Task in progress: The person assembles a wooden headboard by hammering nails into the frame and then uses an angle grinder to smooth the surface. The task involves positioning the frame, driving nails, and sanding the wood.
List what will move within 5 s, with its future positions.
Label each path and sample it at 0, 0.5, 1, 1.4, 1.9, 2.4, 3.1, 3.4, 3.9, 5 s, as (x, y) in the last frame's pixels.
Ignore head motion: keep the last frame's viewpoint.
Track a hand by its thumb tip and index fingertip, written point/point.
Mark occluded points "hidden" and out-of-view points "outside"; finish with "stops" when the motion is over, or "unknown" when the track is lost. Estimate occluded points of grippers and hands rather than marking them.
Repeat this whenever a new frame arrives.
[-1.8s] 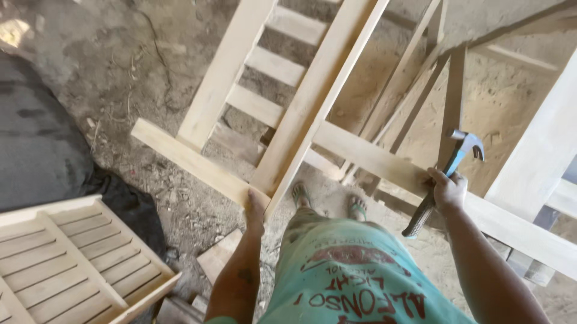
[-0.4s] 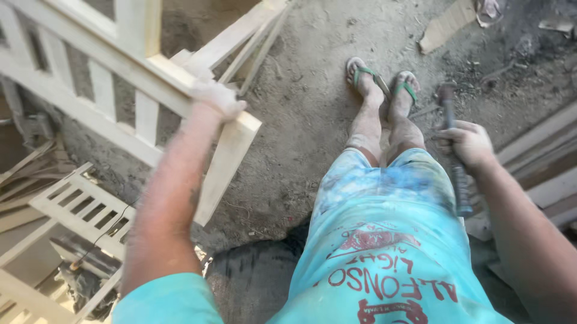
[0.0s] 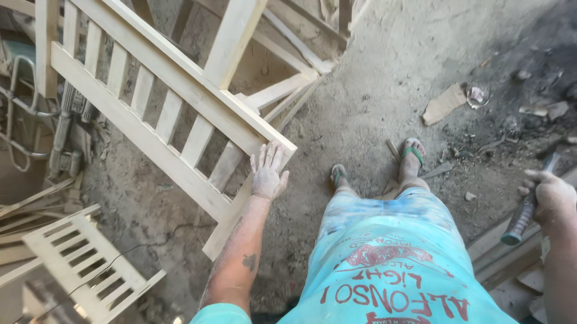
claw hammer with blue handle: (536, 191) (434, 266) (385, 249) (292, 153) (293, 160) (295, 166) (349, 311) (344, 323) outside (459, 275)
slatted wooden headboard frame: (149, 99) (154, 107) (148, 102) (169, 122) (168, 116) (152, 111) (163, 99) stops
left hand: (289, 175)/(282, 147) (288, 163)/(285, 137) (222, 232)/(203, 215) (223, 236)/(219, 230) (219, 237)/(215, 235) (220, 235)/(215, 228) (256, 217)/(258, 206) (286, 226)/(286, 216) (289, 251)/(282, 250) (380, 141)/(376, 129)
right hand: (521, 177)/(520, 174) (441, 248)/(437, 245) (378, 225)/(378, 234) (281, 157)/(288, 152) (272, 143)/(282, 139) (278, 154)/(291, 152) (354, 296)/(350, 297) (348, 315)/(345, 314) (415, 311)/(412, 312) (458, 251)/(457, 254)

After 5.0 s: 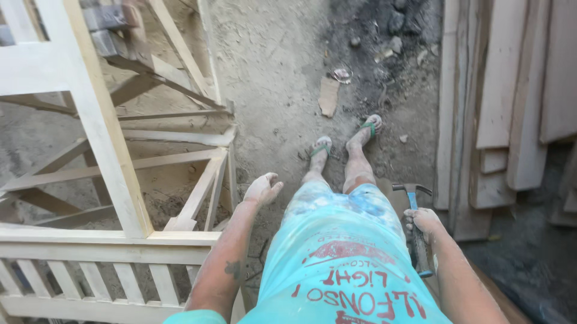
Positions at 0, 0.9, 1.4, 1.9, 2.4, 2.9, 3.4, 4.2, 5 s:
claw hammer with blue handle: (417, 227) (438, 125) outside outside outside outside outside outside outside
left hand: (281, 183)/(274, 174) (256, 113)/(252, 113) outside outside outside outside outside outside outside
right hand: (403, 209)/(403, 212) (421, 102)/(421, 111) outside outside outside outside outside outside outside

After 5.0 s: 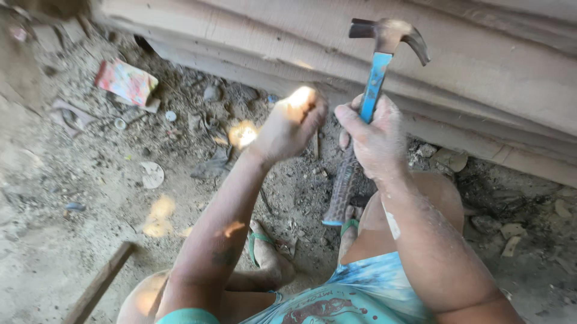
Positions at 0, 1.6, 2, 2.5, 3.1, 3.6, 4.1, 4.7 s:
claw hammer with blue handle: (362, 121) outside outside hidden hidden outside outside outside
left hand: (317, 114)/(315, 115) outside outside unknown
right hand: (341, 112)/(351, 110) outside outside unknown

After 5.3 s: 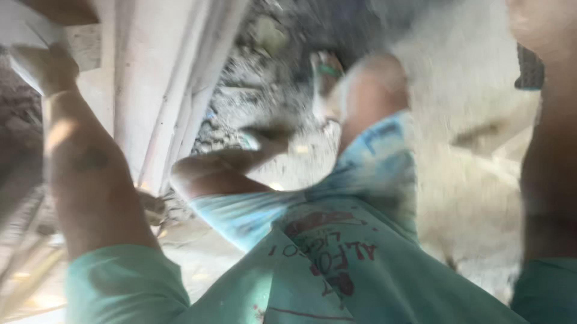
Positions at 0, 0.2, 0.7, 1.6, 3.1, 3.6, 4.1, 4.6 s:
claw hammer with blue handle: (528, 65) outside outside outside outside outside outside outside
left hand: (213, 127)/(206, 129) (306, 172)/(297, 176) outside unknown
right hand: (463, 98)/(459, 67) outside outside outside outside outside outside outside

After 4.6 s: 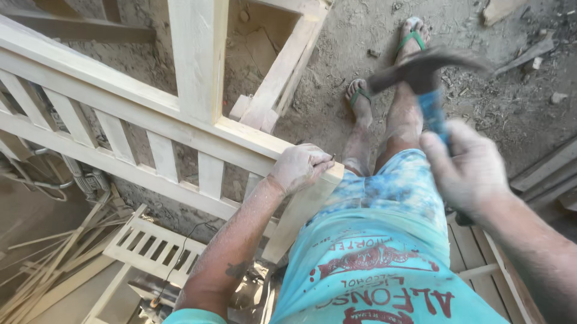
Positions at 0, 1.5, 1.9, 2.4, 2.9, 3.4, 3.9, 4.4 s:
claw hammer with blue handle: (440, 135) (402, 158) (424, 163) (512, 111) (439, 144) (387, 177) (455, 161) (517, 154)
slatted wooden headboard frame: (126, 135) (110, 149) (126, 147) (119, 143) (131, 150) (119, 152) (122, 148) (121, 152)
small metal nail: (332, 158) (320, 172) stops
left hand: (330, 169)/(328, 165) (303, 194)/(306, 152) (304, 195)/(308, 155) stops
right hand: (412, 154)/(417, 157) (404, 165)/(412, 164) (421, 172)/(427, 168) (463, 151)/(463, 165) (425, 186)/(431, 187) (393, 190)/(396, 189) (419, 182)/(427, 172) (449, 163)/(450, 174)

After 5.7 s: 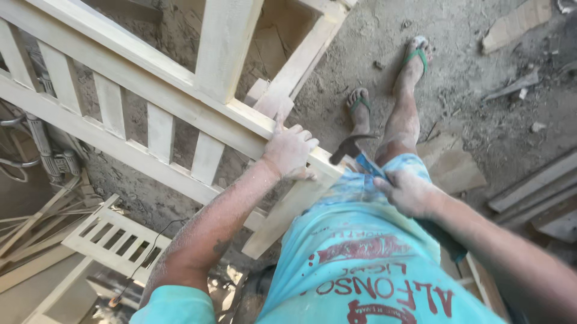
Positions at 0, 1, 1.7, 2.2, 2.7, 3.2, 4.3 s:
claw hammer with blue handle: (392, 187) (449, 126) (476, 173) (446, 225) (428, 257) (393, 285) (359, 303)
slatted wooden headboard frame: (126, 112) (135, 108) (130, 139) (131, 155) (122, 175) (149, 200) (122, 211)
left hand: (315, 180)/(309, 149) (316, 176)/(309, 149) (328, 178)/(329, 170) (306, 158)/(297, 145) (277, 249)/(254, 231) (264, 265)/(247, 245) (259, 272)/(246, 248)
right hand: (404, 173)/(408, 177) (416, 139)/(423, 151) (470, 161)/(464, 183) (474, 262)/(465, 280) (422, 246)/(420, 259) (384, 264)/(387, 270) (350, 299)/(353, 303)

